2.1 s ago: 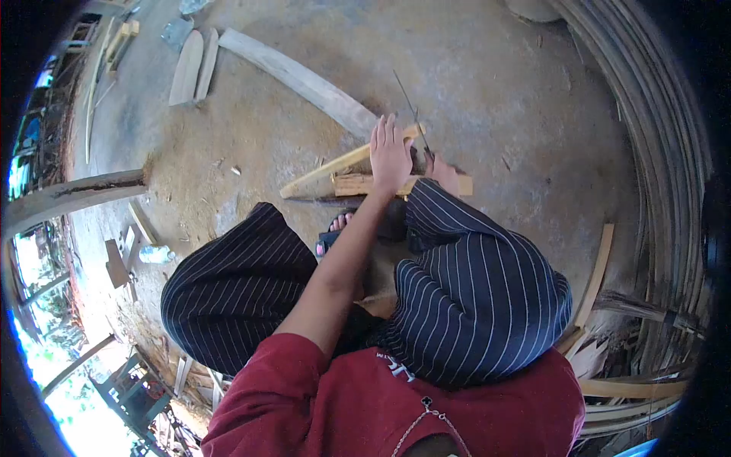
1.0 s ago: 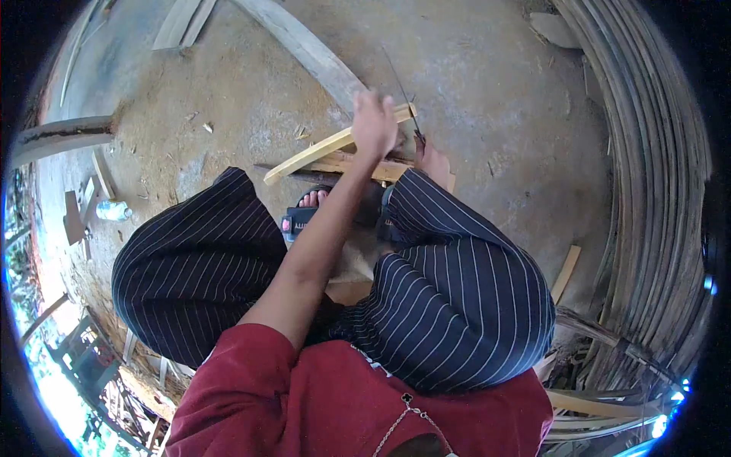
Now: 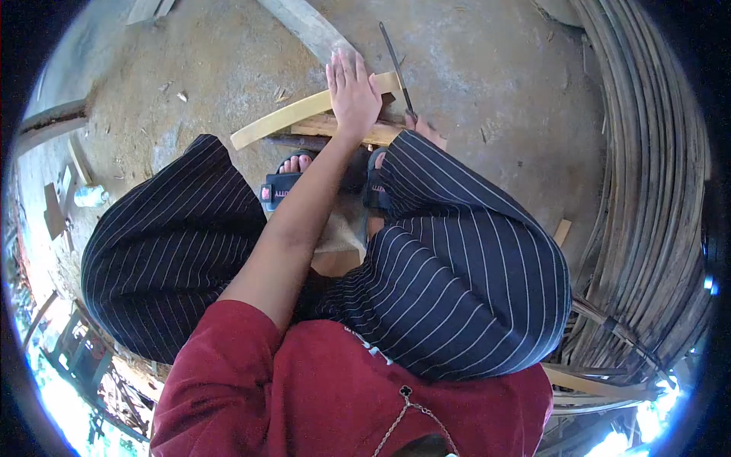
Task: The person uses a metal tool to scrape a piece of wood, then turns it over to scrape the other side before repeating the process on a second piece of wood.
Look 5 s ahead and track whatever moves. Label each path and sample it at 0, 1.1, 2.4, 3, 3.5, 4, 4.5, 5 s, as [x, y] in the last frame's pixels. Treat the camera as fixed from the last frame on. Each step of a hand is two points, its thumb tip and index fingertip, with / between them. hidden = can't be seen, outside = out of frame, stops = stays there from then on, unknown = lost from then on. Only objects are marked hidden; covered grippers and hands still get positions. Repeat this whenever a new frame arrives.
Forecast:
pale yellow wooden strip: [315, 104] [323, 105] [326, 105] stops
thin metal saw blade: [399, 73] [401, 77] [407, 98] [406, 96] [406, 93] [408, 97] [406, 88] [404, 87]
left hand: [373, 76]/[357, 54] [378, 69]/[347, 46] [394, 68]/[350, 41] [400, 68]/[353, 40] [397, 68]/[352, 39] [395, 67]/[351, 38] [397, 69]/[354, 41] [392, 65]/[352, 40]
right hand: [406, 117]/[415, 122] [402, 115]/[408, 123] [403, 121]/[410, 128] [408, 122]/[415, 128] [406, 126]/[414, 132] [413, 137]/[418, 143] [409, 127]/[413, 130] [406, 118]/[410, 120]

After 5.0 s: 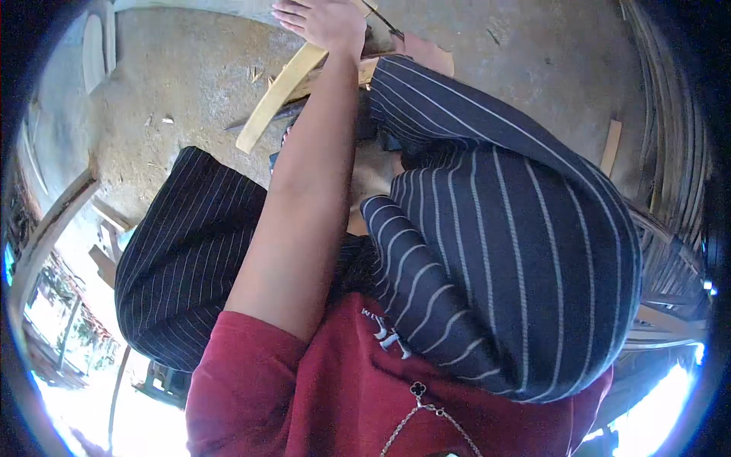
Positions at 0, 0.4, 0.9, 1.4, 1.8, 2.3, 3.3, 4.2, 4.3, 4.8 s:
pale yellow wooden strip: [302, 63] [297, 63] [298, 63] [302, 56] [307, 61] [309, 59] [305, 58] [295, 52] stops
thin metal saw blade: [376, 13] [387, 23] [388, 26] [383, 21] [383, 18] [370, 6] [372, 10] outside [367, 3] outside
left hand: outside outside outside [341, 1]/outside [337, 1]/outside [335, 4]/outside outside [347, 21]/[324, 8] stops
right hand: [392, 43]/[399, 44] [416, 64]/[420, 64] [427, 78]/[431, 75] [396, 48]/[402, 53] [406, 62]/[412, 60] [392, 40]/[398, 37] [399, 44]/[407, 46] [392, 35]/[400, 38] [403, 47]/[409, 49] [392, 34]/[400, 36]

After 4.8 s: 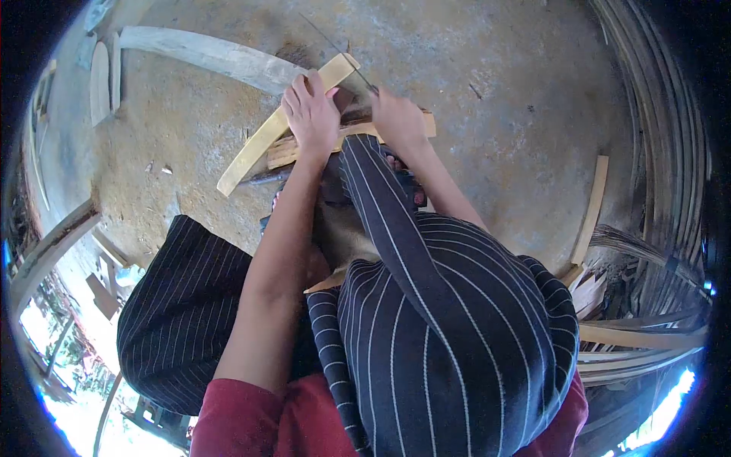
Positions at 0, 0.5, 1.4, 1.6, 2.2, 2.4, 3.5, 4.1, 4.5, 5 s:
pale yellow wooden strip: [282, 118] [282, 119] [278, 124] [278, 123] [274, 124] [275, 124] [320, 81] [279, 122] [275, 119] [271, 116]
thin metal saw blade: [343, 55] [371, 84] [336, 48] [359, 69] [349, 57] [373, 84] [342, 47] [333, 48] [373, 77] [335, 43]
left hand: [331, 89]/[313, 73] [333, 88]/[313, 73] [328, 85]/[309, 71] [329, 85]/[306, 71] [330, 85]/[307, 71] [330, 86]/[308, 70] [311, 97]/[316, 66] [294, 128]/[289, 97] [291, 122]/[285, 92] [289, 119]/[285, 88]
right hand: [374, 99]/[383, 100] [407, 131]/[413, 130] [366, 82]/[378, 86] [393, 117]/[402, 112] [384, 104]/[394, 104] [414, 140]/[423, 145] [373, 90]/[384, 95] [369, 89]/[381, 93] [403, 131]/[416, 127] [370, 87]/[381, 90]

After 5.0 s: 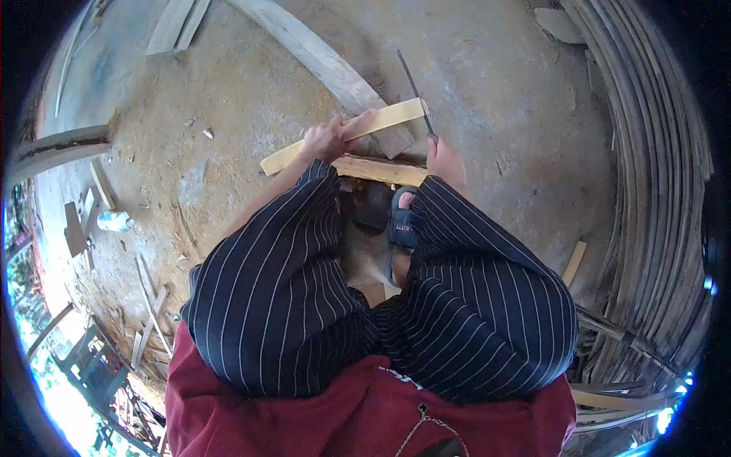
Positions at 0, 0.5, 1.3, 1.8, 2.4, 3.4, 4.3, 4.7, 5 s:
pale yellow wooden strip: [346, 130] [345, 130] [345, 126] [338, 127] [341, 129] [329, 122] [339, 128] [336, 129] [341, 139]
thin metal saw blade: [418, 95] [427, 120] [410, 90] [426, 121] [410, 94] [413, 112] [408, 85] [421, 115] [417, 110]
left hand: [358, 140]/[368, 113] [360, 141]/[372, 114] [352, 135]/[363, 107] [354, 134]/[359, 103] [353, 139]/[362, 109] [340, 130]/[350, 100] [355, 139]/[363, 106] [352, 136]/[358, 105] [357, 151]/[369, 123]
right hand: [433, 141]/[436, 145] [437, 166]/[440, 164] [430, 130]/[435, 138] [438, 165]/[441, 169] [426, 137]/[432, 143] [430, 155]/[436, 162] [426, 128]/[432, 137] [432, 161]/[440, 168] [428, 150]/[433, 155]

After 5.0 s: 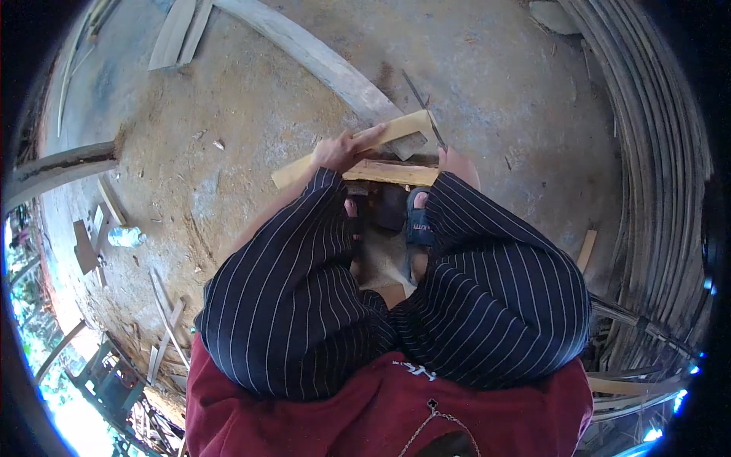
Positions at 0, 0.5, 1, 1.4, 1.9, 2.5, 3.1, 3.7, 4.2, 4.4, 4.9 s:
pale yellow wooden strip: [354, 143] [351, 142] [350, 140] [343, 131] [346, 133] [348, 134] [352, 131] [358, 140] stops
thin metal saw blade: [426, 111] [432, 126] [417, 103] [420, 109] [423, 112] [424, 115] [411, 89] [414, 100] [417, 95] [413, 91] [422, 106]
left hand: [371, 154]/[381, 126] [368, 148]/[369, 118] [364, 146]/[369, 119] [358, 139]/[361, 108] [360, 139]/[366, 109] [360, 143]/[368, 112] [363, 139]/[370, 111] [371, 151]/[366, 113] stops
right hand: [439, 149]/[444, 154] [447, 165]/[451, 168] [437, 142]/[441, 148] [443, 152]/[448, 155] [442, 158]/[446, 160] [442, 158]/[446, 162] [431, 123]/[435, 130] [433, 141]/[438, 145] [436, 134]/[440, 141] [432, 129]/[437, 135] [440, 146]/[446, 152]

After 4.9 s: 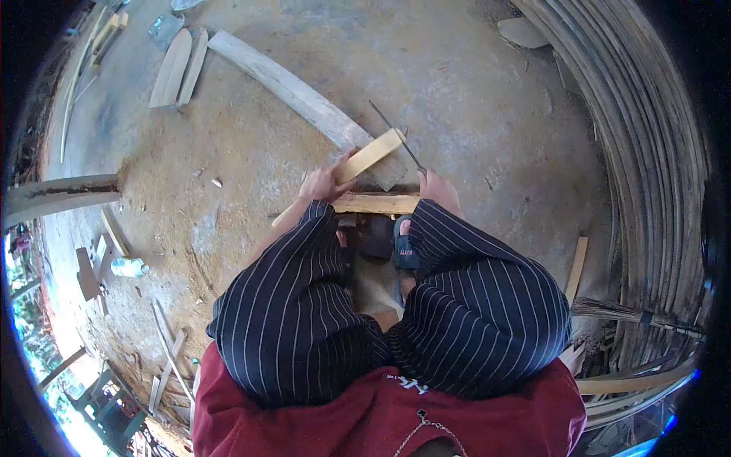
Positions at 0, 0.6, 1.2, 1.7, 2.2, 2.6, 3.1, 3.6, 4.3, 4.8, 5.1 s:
pale yellow wooden strip: [340, 174] [336, 179] [339, 181] [337, 185] [336, 184] [336, 182] [334, 178] [333, 181] [339, 191] stops
thin metal saw blade: [400, 138] [406, 151] [410, 153] [411, 155] [405, 145] [413, 156] [409, 155] [410, 151] [410, 148] [400, 147] [398, 144]
left hand: [354, 182]/[351, 149] [354, 188]/[352, 151] [358, 187]/[355, 153] [360, 192]/[359, 155] [357, 194]/[356, 154] [358, 191]/[357, 153] [335, 186]/[350, 154] [342, 189]/[354, 156] [359, 193]/[365, 169] [350, 197]/[355, 175] [352, 195]/[355, 182]
right hand: [419, 174]/[426, 179] [422, 188]/[426, 189] [421, 184]/[427, 186] [419, 179]/[425, 181] [419, 179]/[426, 180] [422, 185]/[429, 185] [425, 189]/[433, 189] [425, 193]/[434, 193] [427, 189]/[437, 189] [420, 187]/[425, 191] [419, 184]/[425, 187]

